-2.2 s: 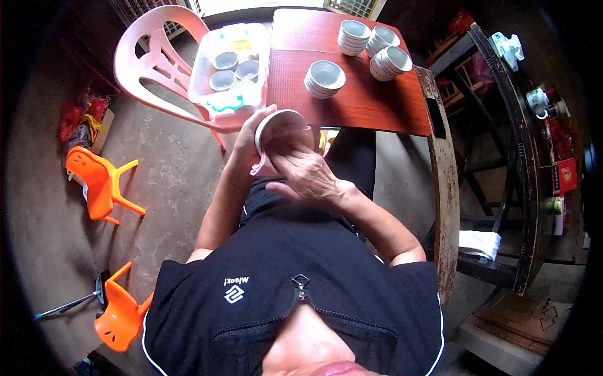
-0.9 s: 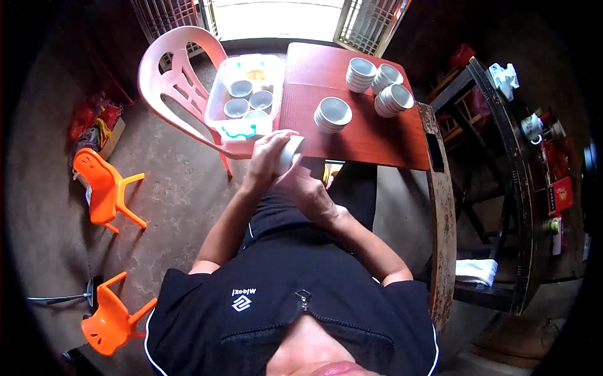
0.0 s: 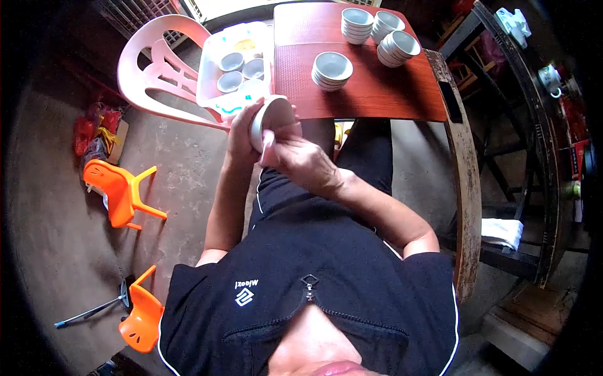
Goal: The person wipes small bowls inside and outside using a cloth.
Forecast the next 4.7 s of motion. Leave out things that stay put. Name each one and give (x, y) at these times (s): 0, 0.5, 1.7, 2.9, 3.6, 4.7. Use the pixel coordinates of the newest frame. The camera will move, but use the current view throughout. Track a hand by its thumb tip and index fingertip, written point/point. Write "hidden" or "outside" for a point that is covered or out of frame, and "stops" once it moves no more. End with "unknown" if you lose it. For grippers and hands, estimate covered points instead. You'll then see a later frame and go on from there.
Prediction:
small white bowl: (271, 120) (275, 125) (284, 100) (286, 118) (292, 120) (293, 129)
pink cloth: (271, 144) (269, 152) (290, 120) (304, 127) (313, 121) (315, 116)
left hand: (257, 101)/(281, 101) (263, 103)/(289, 108) (255, 96)/(286, 89) (282, 128)/(291, 106) (299, 142)/(284, 94) (302, 146)/(284, 102)
right hand: (273, 155)/(271, 143) (273, 178)/(270, 145) (291, 138)/(289, 124) (301, 131)/(293, 122) (312, 121)/(298, 120) (318, 111)/(300, 109)

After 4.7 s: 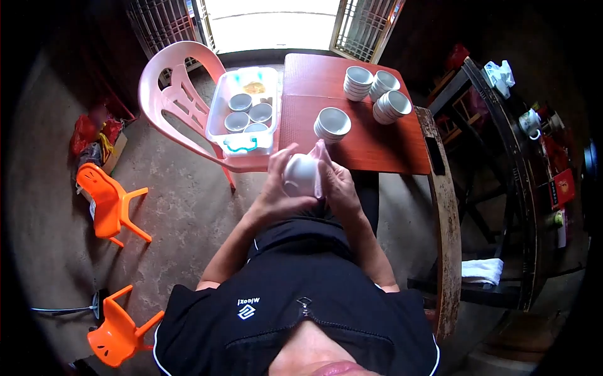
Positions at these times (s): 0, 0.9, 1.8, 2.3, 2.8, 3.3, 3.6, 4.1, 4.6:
small white bowl: (301, 175) (315, 193) (317, 188) (324, 191) (317, 192) (318, 191) (307, 194) (311, 190) (295, 169)
pink cloth: (320, 165) (322, 174) (331, 167) (336, 172) (334, 178) (334, 174) (314, 179) (314, 177) (304, 181)
left hand: (306, 191)/(296, 151) (314, 209)/(317, 199) (315, 207)/(321, 195) (315, 214)/(320, 204) (312, 201)/(318, 193) (311, 205)/(317, 196) (312, 201)/(316, 198) (311, 194)/(317, 186) (291, 169)/(295, 158)
right hand: (324, 162)/(308, 158) (311, 173)/(304, 165) (317, 171)/(308, 163) (330, 160)/(320, 165) (325, 170)/(317, 157) (332, 161)/(317, 153) (310, 168)/(301, 164) (309, 170)/(302, 160) (305, 175)/(298, 179)

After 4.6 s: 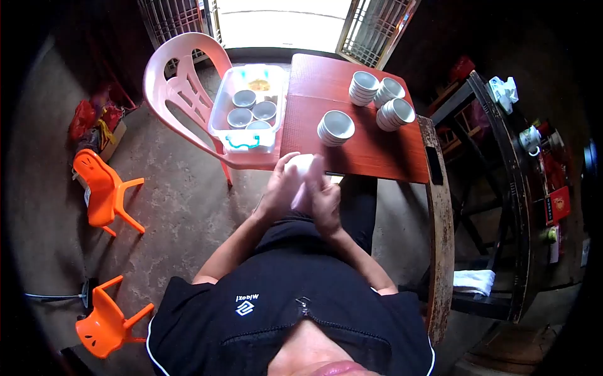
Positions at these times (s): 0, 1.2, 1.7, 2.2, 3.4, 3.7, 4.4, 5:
small white bowl: (298, 169) (287, 176) (286, 170) (281, 167) (294, 163) (288, 169) (287, 168) (289, 173)
pink cloth: (307, 182) (284, 199) (290, 188) (268, 186) (311, 164) (287, 192) (290, 185) (278, 189)
left hand: (294, 169)/(299, 158) (275, 160)/(291, 166) (273, 162)/(292, 158) (268, 152)/(288, 158) (289, 164)/(290, 150) (268, 145)/(295, 156) (276, 160)/(290, 156) (279, 152)/(293, 158)
right hand: (309, 177)/(302, 180) (285, 205)/(280, 187) (288, 197)/(283, 187) (272, 208)/(267, 181) (301, 174)/(294, 174) (291, 198)/(286, 185) (284, 203)/(281, 191) (283, 202)/(280, 189)

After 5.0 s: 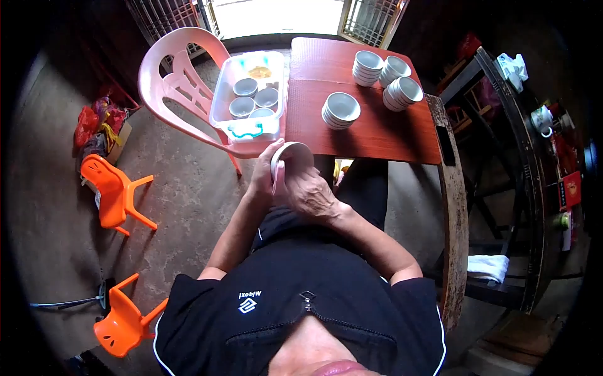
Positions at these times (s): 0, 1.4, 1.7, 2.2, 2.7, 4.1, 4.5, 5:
small white bowl: (292, 160) (299, 150) (322, 143) (329, 154) (351, 140) (370, 162) (383, 162) (362, 148)
pink cloth: (282, 178) (308, 162) (343, 137) (334, 141) (376, 136) (384, 163) (401, 158) (365, 144)
left hand: (280, 139)/(295, 145) (288, 144)/(303, 139) (316, 164)/(316, 124) (335, 169)/(332, 144) (342, 143)/(348, 145) (359, 182)/(361, 177) (364, 178)/(376, 175) (350, 170)/(360, 161)
right hand: (287, 191)/(283, 177) (303, 171)/(300, 163) (345, 133)/(331, 133) (333, 142)/(330, 136) (389, 132)/(375, 132) (365, 159)/(369, 150) (394, 157)/(386, 151) (355, 146)/(353, 138)

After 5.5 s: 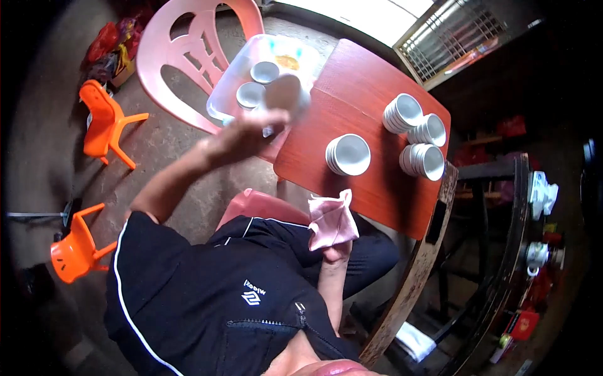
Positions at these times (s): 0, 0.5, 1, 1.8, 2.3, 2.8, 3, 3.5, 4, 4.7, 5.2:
pink cloth: (332, 221) (345, 229) (344, 225) (372, 223) (391, 214) (380, 241) (387, 245) (385, 243) (376, 238) (389, 243) (397, 235)
small white bowl: (351, 154) (351, 154) (351, 154) (352, 154) (348, 197) (360, 237) (367, 236) (365, 236) (355, 239) (370, 225) (374, 229)
left hand: (277, 134)/(283, 129) (280, 101)/(282, 102) (282, 107)/(283, 107) (346, 178)/(352, 166) (363, 212)/(365, 205) (368, 243)/(367, 240) (367, 233)/(366, 234) (369, 236)/(370, 237) (358, 236)/(366, 236) (368, 224)/(375, 227) (366, 242)/(376, 238)
right hand: (351, 209)/(336, 201) (362, 220)/(348, 212) (360, 215)/(351, 206) (394, 225)/(381, 206) (384, 228)/(394, 212) (382, 232)/(382, 237) (376, 229)/(385, 227) (387, 232)/(385, 222) (385, 235)/(380, 220) (388, 245)/(391, 224) (394, 242)/(392, 216)

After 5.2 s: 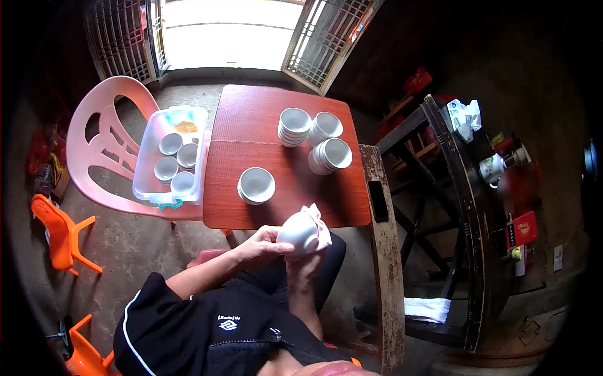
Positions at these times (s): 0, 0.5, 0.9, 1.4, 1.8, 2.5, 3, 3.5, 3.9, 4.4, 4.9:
pink cloth: (318, 228) (297, 239) (305, 255) (318, 232) (304, 266) (317, 239) (321, 239) (310, 240) (317, 242) (307, 236) (313, 221)
small white bowl: (299, 234) (284, 225) (290, 253) (296, 233) (287, 260) (295, 237) (302, 244) (291, 238) (295, 248) (290, 231) (297, 243)
left hand: (289, 247)/(300, 240) (270, 221)/(288, 214) (291, 265)/(302, 251) (290, 238)/(302, 230) (294, 266)/(306, 259) (285, 235)/(298, 232) (296, 259)/(302, 251) (285, 247)/(296, 238) (290, 268)/(296, 256) (281, 230)/(301, 221) (291, 261)/(296, 249)
right hand: (316, 236)/(308, 216) (296, 237)/(308, 217) (302, 243)/(293, 237) (318, 225)/(308, 215) (300, 252)/(291, 254) (316, 236)/(313, 221) (307, 237)/(314, 224) (313, 238)/(305, 226) (312, 240)/(306, 234) (310, 237)/(306, 225) (316, 235)/(306, 224)

